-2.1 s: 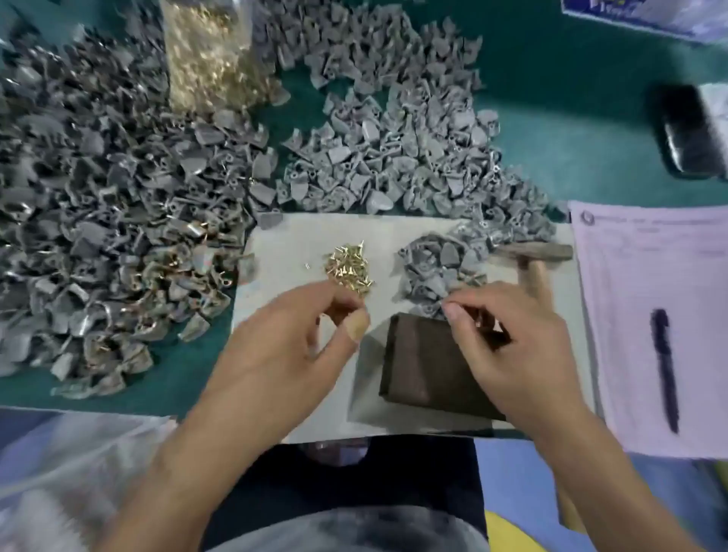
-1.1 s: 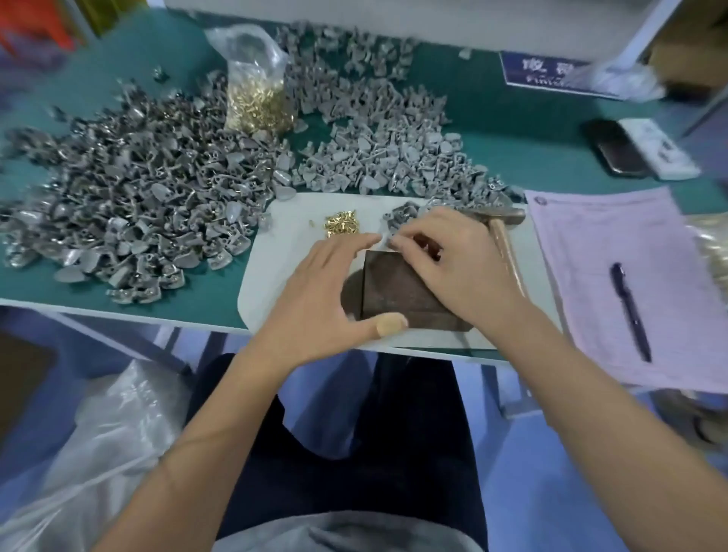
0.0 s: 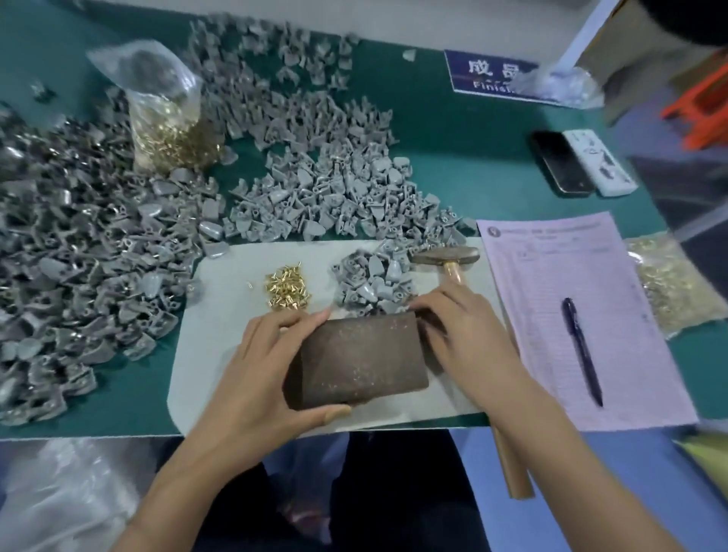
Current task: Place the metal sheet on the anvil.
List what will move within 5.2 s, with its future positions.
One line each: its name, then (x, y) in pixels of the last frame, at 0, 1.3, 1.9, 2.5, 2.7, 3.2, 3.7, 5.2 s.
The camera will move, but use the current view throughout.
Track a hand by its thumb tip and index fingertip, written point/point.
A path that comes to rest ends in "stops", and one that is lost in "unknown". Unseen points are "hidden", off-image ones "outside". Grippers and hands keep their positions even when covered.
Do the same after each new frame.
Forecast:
dark rectangular anvil block: (358, 360) (358, 395) stops
small gray metal sheet piece: hidden (233, 314) (240, 312) (252, 315) (283, 325) (358, 358) (361, 359) (285, 331)
left hand: (350, 412)/(330, 309) (226, 318)/(234, 304) (230, 319)/(231, 306) (243, 322)/(240, 315) (273, 330)/(269, 323) (341, 361)/(343, 351) (353, 357)/(355, 347) (279, 344)/(275, 337)
right hand: (424, 322)/(413, 307) (249, 273)/(260, 271) (268, 267)/(263, 264) (315, 245)/(294, 260) (328, 264)/(308, 283) (375, 344)/(370, 337) (371, 349)/(366, 350) (327, 315)/(320, 310)

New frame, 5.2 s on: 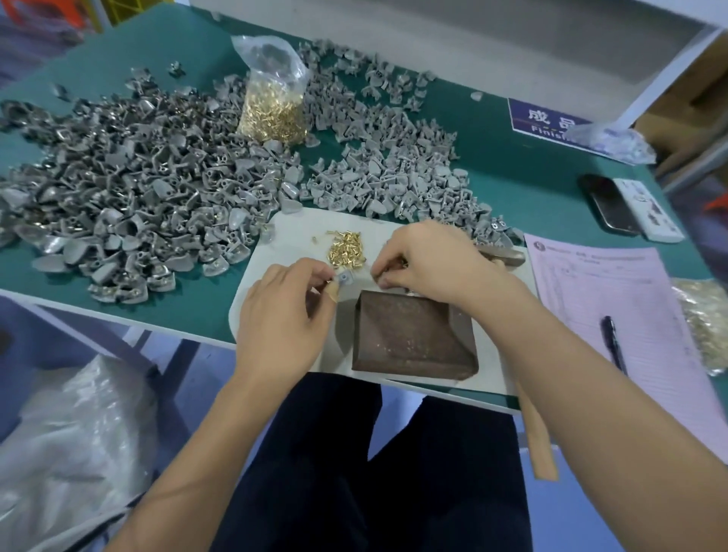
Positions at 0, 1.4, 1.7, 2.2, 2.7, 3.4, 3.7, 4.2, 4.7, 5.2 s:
small gray metal sheet piece: (344, 277) (432, 321) (438, 320) (447, 319) (445, 312) (451, 317) (453, 321) (452, 319) (448, 313) (446, 316)
left hand: (335, 287)/(333, 280) (416, 329)/(417, 323) (423, 326)/(423, 322) (431, 322)/(432, 316) (437, 320)/(437, 311) (449, 322)/(451, 314) (451, 323)/(449, 315) (447, 322)/(447, 316) (443, 318)/(443, 309) (431, 320)/(438, 308)
right hand: (379, 279)/(373, 273) (493, 223)/(491, 236) (523, 284)/(513, 278) (473, 310)/(469, 297) (453, 310)/(451, 304) (456, 314)/(449, 310) (454, 312)/(446, 306) (458, 313)/(459, 310) (465, 311)/(446, 311) (459, 314)/(452, 321)

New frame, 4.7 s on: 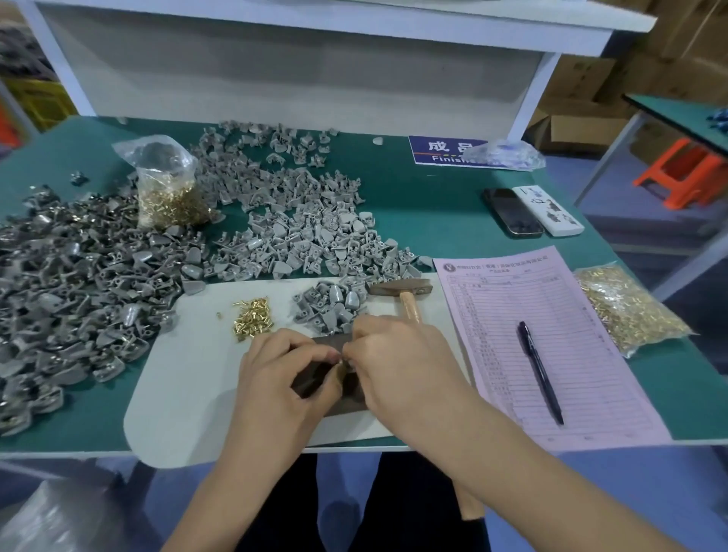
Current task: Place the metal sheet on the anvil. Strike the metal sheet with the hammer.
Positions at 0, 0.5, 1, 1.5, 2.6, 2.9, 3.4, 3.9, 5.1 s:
wooden-handled hammer: (409, 307) (409, 307) (409, 307) (423, 344) (401, 359) (399, 365) (427, 347) (426, 346) (407, 342)
small gray metal sheet piece: (345, 363) (347, 366) (348, 364) (355, 364) (353, 364) (354, 365) (352, 364) (352, 364) (266, 317)
left hand: (339, 370)/(341, 359) (336, 372)/(337, 359) (341, 370)/(341, 359) (348, 371)/(339, 367) (346, 367)/(341, 360) (347, 364)/(342, 361) (344, 361)/(340, 357) (341, 359)/(340, 355) (253, 322)/(256, 319)
right hand: (358, 358)/(344, 361) (358, 361)/(354, 369) (354, 349)/(348, 361) (404, 341)/(428, 337) (410, 368)/(413, 388) (405, 373)/(404, 384) (430, 367)/(419, 369) (441, 363)/(424, 348) (434, 374)/(419, 333)

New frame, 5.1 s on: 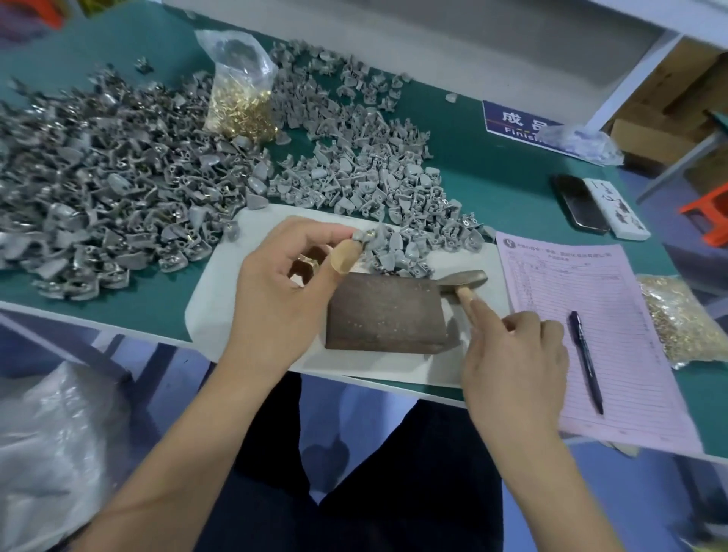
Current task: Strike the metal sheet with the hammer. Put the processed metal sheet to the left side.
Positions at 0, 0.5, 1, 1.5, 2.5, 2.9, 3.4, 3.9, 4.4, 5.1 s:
small gray metal sheet piece: (366, 237) (203, 221) (142, 217) (185, 209) (267, 194) (272, 205) (272, 211) hidden hidden hidden
heap of dark gray riveted metal pieces: (119, 182) (119, 182) (119, 182) (119, 182) (119, 182) (119, 182) (119, 182) (119, 182) (84, 167) (62, 177)
left hand: (351, 239)/(356, 235) (193, 234)/(194, 227) (132, 215)/(126, 215) (230, 221)/(243, 228) (256, 191)/(256, 188) (254, 201)/(262, 199) (267, 218)/(272, 203) (256, 201)/(234, 162) (262, 176)/(272, 147) (215, 167)/(220, 155)
right hand: (486, 339)/(479, 297) (215, 230)/(212, 202) (158, 210)/(145, 211) (320, 192)/(312, 196) (306, 205)/(301, 212) (299, 214)/(291, 207) (279, 212)/(277, 203) (309, 201)/(293, 197) (303, 207)/(290, 207) (304, 216)/(294, 219)

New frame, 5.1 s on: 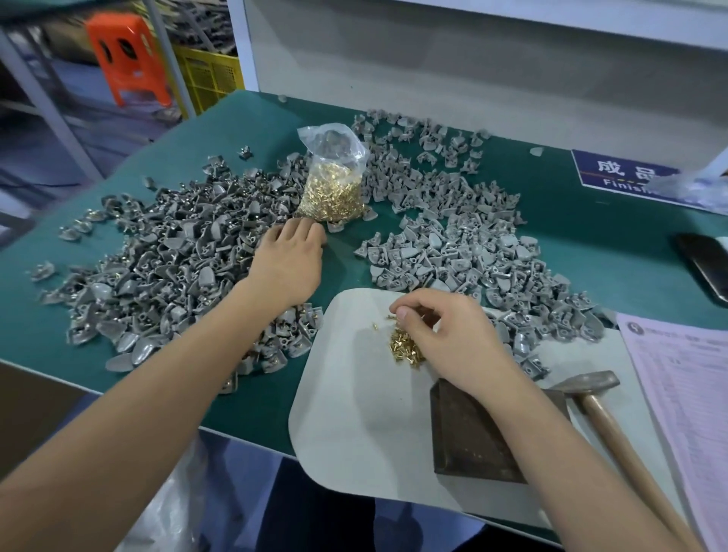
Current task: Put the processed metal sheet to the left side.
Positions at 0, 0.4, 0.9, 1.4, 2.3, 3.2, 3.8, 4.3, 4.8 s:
heap of dark gray riveted metal pieces: (182, 267) (173, 267) (193, 273) (181, 260) (175, 266) (192, 241) (187, 237) stops
left hand: (311, 251)/(314, 238) (299, 240)/(297, 231) (317, 338)/(322, 301) (306, 300)/(318, 279) (189, 344)/(161, 300) (176, 327)/(117, 259) (276, 294)/(234, 224) (398, 277)/(362, 220) (404, 278)/(391, 237)
right hand: (404, 309)/(393, 313) (402, 309)/(391, 315) (402, 315)/(391, 321) (396, 318)/(385, 324) (398, 322)/(387, 332) (152, 296)/(200, 241) (234, 261)/(238, 235) (427, 270)/(414, 266) (450, 265)/(439, 263)

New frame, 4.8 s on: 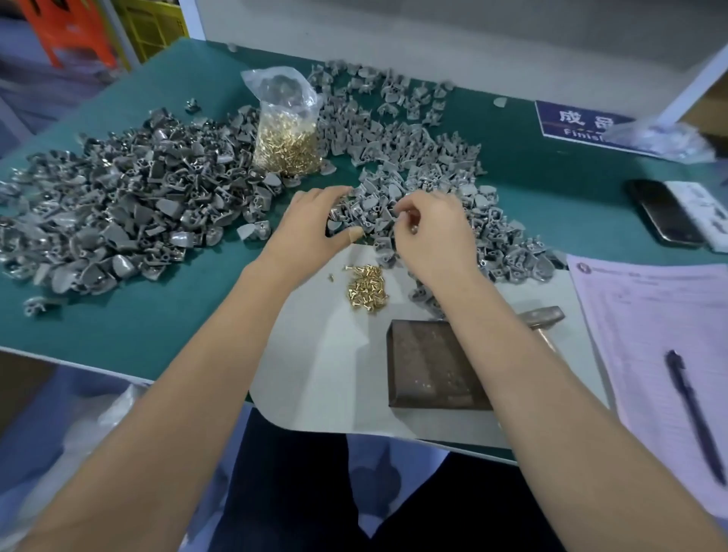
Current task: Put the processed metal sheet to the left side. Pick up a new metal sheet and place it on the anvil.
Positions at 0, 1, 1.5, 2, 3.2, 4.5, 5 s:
small gray metal sheet piece: hidden hidden (300, 246) (285, 256) (472, 359) (468, 358) (465, 351)
left hand: (362, 229)/(348, 188) (312, 258)/(323, 250) (306, 253)/(309, 237) (307, 250)/(307, 242) (458, 356)/(460, 343) stops
right hand: (407, 213)/(396, 212) (374, 236)/(362, 228) (335, 261)/(340, 267) (339, 239)/(339, 244) (488, 352)/(489, 329) (480, 358)/(476, 362) (483, 350)/(463, 355)

